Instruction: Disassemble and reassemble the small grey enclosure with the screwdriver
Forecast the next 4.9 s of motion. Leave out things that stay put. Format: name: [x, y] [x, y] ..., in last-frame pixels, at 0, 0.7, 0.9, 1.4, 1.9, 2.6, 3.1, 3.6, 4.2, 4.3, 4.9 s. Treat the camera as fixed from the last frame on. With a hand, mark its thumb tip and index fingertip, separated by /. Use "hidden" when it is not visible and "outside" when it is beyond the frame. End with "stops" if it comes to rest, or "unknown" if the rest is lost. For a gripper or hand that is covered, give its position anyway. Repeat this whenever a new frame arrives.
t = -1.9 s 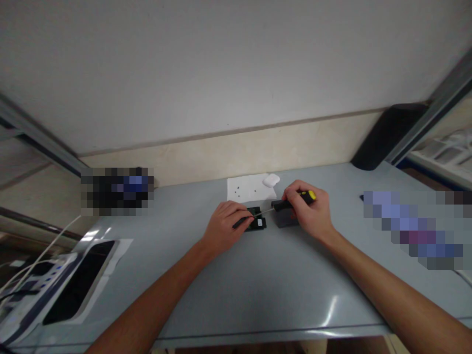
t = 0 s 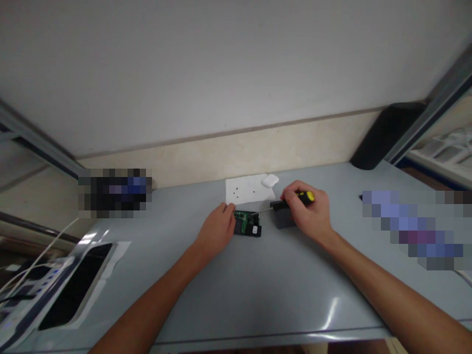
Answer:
black and yellow screwdriver: [282, 205] [284, 203] [284, 204] [283, 205] [283, 211] [282, 214] [280, 216] [257, 209] [266, 209] stops
grey enclosure base with green circuit board: [246, 223] [252, 230] stops
left hand: [232, 215]/[236, 215] [240, 217]/[245, 213] [240, 218]/[245, 217] [239, 215]/[245, 214] [256, 241]/[261, 223] [255, 241]/[264, 223] [261, 252]/[266, 222] [258, 243]/[262, 222] [240, 215]/[241, 214] [240, 215]/[242, 214] [242, 216]/[249, 214]
right hand: [285, 191]/[283, 202] [289, 190]/[286, 200] [288, 190]/[285, 200] [288, 190]/[286, 202] [279, 195]/[284, 210] [277, 199]/[283, 214] [274, 201]/[280, 214] [247, 209]/[256, 215] [252, 196]/[264, 208] [251, 198]/[263, 209] [247, 199]/[257, 210]

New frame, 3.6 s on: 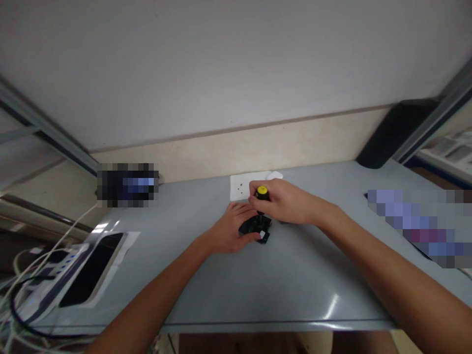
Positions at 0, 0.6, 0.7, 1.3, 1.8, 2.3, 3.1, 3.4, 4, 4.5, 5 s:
black and yellow screwdriver: [262, 203] [271, 202] [270, 203] [269, 203] [267, 201] [265, 200] [275, 193] [266, 197] [274, 196] [271, 195] [268, 192]
left hand: [262, 236]/[266, 217] [244, 210]/[245, 209] [244, 210]/[246, 209] [247, 211]/[253, 209] [245, 209]/[253, 206] [252, 217]/[256, 209] [273, 235]/[266, 213] [273, 230]/[264, 212] [266, 233]/[261, 222] [266, 231]/[261, 219] [260, 232]/[261, 220]
right hand: [252, 203]/[260, 208] [257, 190]/[269, 202] [256, 192]/[268, 203] [252, 192]/[262, 203] [249, 192]/[254, 197] [260, 187]/[260, 201] [278, 167]/[268, 182] [265, 177]/[263, 184] [266, 181]/[277, 185] [264, 182]/[275, 184] [272, 169]/[264, 170]

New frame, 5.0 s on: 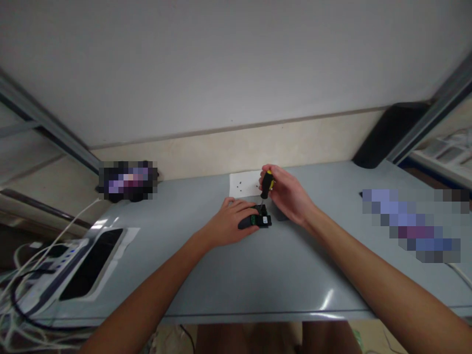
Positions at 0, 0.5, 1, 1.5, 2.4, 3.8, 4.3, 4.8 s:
black and yellow screwdriver: [266, 188] [275, 184] [274, 183] [271, 183] [275, 173] [271, 179] stops
left hand: [258, 228]/[260, 217] [259, 227]/[260, 216] [259, 227]/[260, 216] [259, 227]/[261, 215] [240, 198]/[243, 194] [240, 199]/[240, 200] [241, 199]/[242, 200] [241, 200]/[241, 195]
right hand: [271, 166]/[263, 167] [282, 156]/[269, 166] [279, 157]/[269, 169] [266, 169]/[269, 181] [286, 158]/[279, 168] [282, 160]/[272, 173] stops

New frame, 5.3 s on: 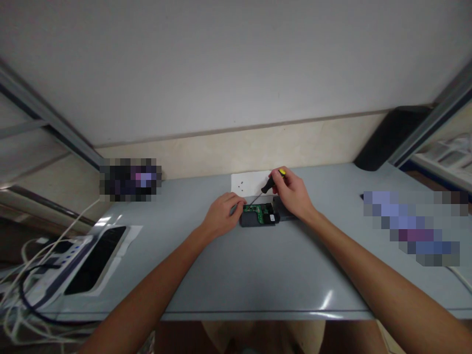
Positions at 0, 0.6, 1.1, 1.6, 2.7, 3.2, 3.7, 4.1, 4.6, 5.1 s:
black and yellow screwdriver: [268, 185] [266, 187] [270, 183] [272, 182] [272, 183] [267, 187] [266, 187] [265, 188] [267, 188] [255, 187]
left hand: [243, 203]/[247, 207] [247, 206]/[249, 208] [247, 206]/[249, 204] [247, 203]/[250, 202] [243, 200]/[247, 193] [245, 202]/[249, 207] stops
right hand: [272, 171]/[271, 181] [269, 175]/[268, 182] [278, 169]/[273, 177] [281, 166]/[274, 174] [279, 167]/[274, 176] [270, 173]/[270, 182] [268, 176]/[268, 182] [268, 176]/[268, 182] [269, 175]/[269, 182] [249, 178]/[251, 182]

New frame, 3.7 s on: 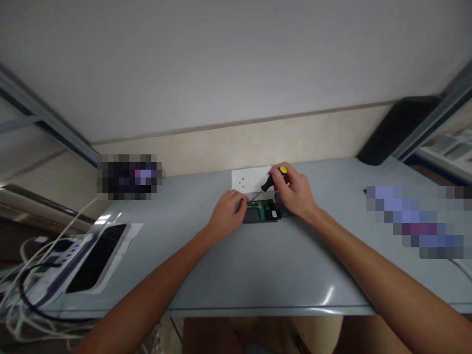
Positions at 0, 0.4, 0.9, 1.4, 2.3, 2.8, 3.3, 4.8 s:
black and yellow screwdriver: [268, 183] [268, 184] [269, 184] [257, 183] [258, 179] [261, 180] [261, 182] [258, 180]
right hand: [271, 171]/[271, 177] [271, 172]/[270, 177] [271, 171]/[271, 178] [251, 173]/[253, 178] [260, 158]/[257, 165] [262, 158]/[262, 166] [262, 163]/[263, 170] [245, 175]/[251, 173]

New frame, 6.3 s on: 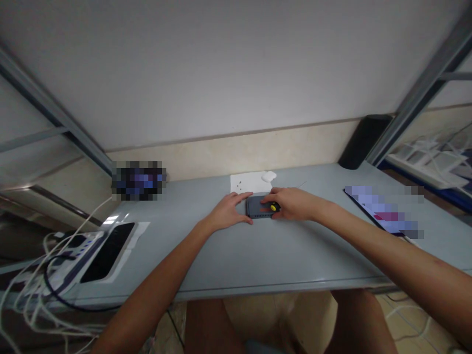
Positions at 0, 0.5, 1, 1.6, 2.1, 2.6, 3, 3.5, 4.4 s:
black and yellow screwdriver: [280, 204] [290, 171] [263, 182] [277, 177] [278, 181] stops
grey enclosure base with green circuit board: [261, 207] [264, 211] [263, 206] [259, 199] stops
grey enclosure cover: [264, 206] [264, 206] [262, 200] [258, 192] stops
left hand: [253, 224]/[253, 194] [257, 223]/[258, 202] [253, 205]/[255, 203] [248, 198]/[247, 196] [249, 199]/[247, 192] [248, 199]/[249, 196] [248, 198]/[249, 195] [249, 199]/[249, 194] [248, 199]/[248, 192]
right hand: [276, 215]/[262, 205] [289, 152]/[284, 165] [265, 171]/[262, 181] [283, 167]/[280, 173] [282, 169]/[279, 177] stops

